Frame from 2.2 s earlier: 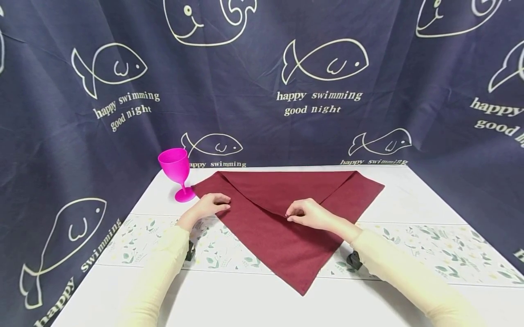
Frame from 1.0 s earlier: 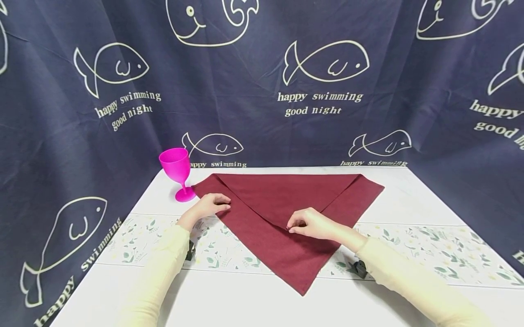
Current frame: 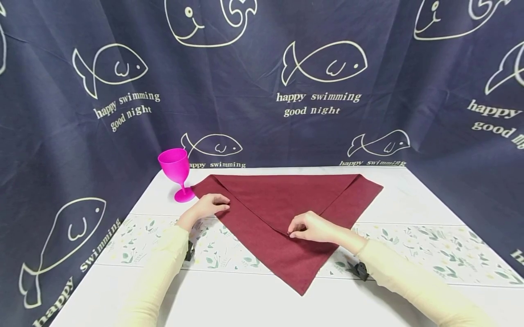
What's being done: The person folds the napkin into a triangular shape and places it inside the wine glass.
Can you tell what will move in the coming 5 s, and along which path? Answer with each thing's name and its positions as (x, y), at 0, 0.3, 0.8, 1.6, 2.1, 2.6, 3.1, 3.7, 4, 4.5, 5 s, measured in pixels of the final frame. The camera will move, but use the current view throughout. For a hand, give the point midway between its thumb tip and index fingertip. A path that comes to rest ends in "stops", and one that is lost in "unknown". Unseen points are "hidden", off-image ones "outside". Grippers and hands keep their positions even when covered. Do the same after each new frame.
dark red cloth napkin: (288, 216) (288, 216) (288, 216) (288, 216) (288, 216) (287, 213) (285, 211) (285, 211) (285, 210) (284, 207) (284, 206)
right hand: (295, 236) (293, 238) (296, 241) (313, 220) (328, 214) (327, 213) (326, 209) (328, 214) (327, 213) (324, 209) (324, 206)

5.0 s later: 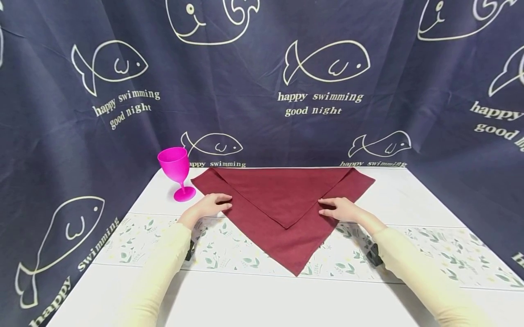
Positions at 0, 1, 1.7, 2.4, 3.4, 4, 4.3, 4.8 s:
right hand: (325, 207) (324, 207) (309, 213) (297, 217) (290, 223) stops

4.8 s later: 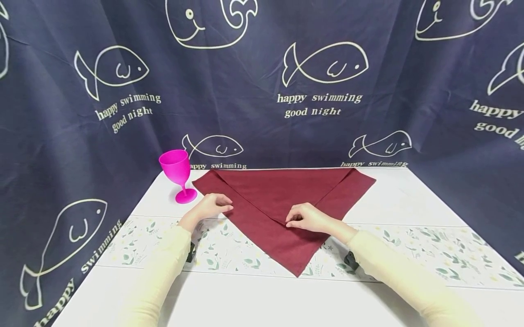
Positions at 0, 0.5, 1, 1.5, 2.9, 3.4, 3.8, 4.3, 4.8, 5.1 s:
right hand: (292, 226) (292, 224) (292, 225) (291, 229) (292, 242) (292, 244) (292, 245) (294, 245) (294, 249) (295, 254)

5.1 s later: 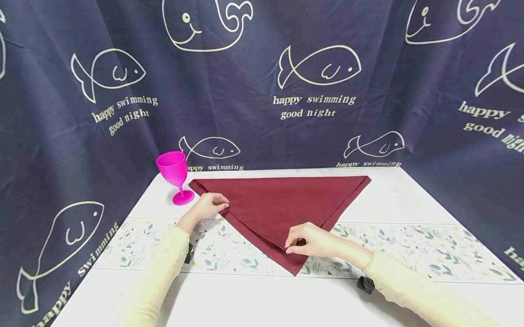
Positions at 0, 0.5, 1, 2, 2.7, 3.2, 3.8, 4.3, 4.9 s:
right hand: (292, 252) (292, 259) (294, 264) (298, 270) (298, 259) (298, 256) (301, 258) (299, 255) (301, 262)

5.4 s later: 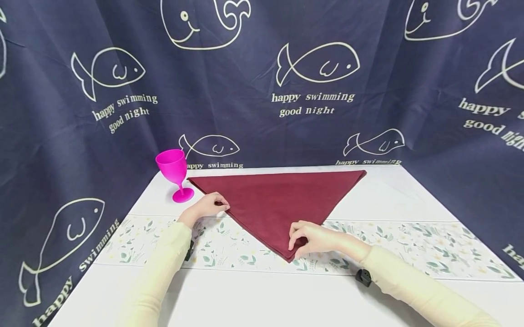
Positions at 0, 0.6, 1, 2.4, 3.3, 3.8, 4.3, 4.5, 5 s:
left hand: (232, 208) (237, 207) (245, 208) (268, 221) (275, 231) (277, 236) (274, 240) stops
right hand: (298, 257) (299, 255) (299, 254) (294, 245) (296, 244) (296, 243) (296, 239) stops

